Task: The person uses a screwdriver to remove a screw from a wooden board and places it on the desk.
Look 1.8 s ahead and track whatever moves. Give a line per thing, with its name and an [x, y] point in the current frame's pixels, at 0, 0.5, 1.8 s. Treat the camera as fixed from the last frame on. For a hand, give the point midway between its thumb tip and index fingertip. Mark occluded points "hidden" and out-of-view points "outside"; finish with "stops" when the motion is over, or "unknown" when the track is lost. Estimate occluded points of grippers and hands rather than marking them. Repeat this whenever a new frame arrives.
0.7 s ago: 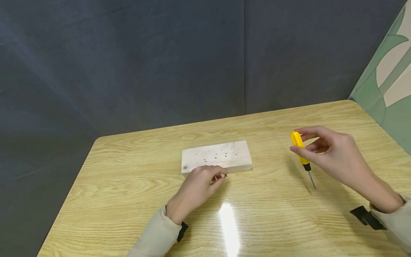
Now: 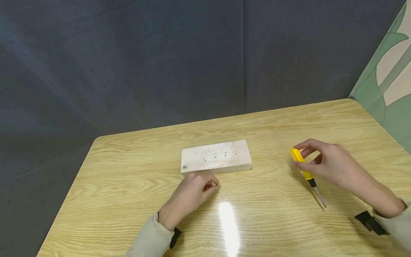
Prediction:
yellow-handled screwdriver: [308, 176] [306, 184] [305, 188]
right hand: [300, 158] [298, 168] [292, 170]

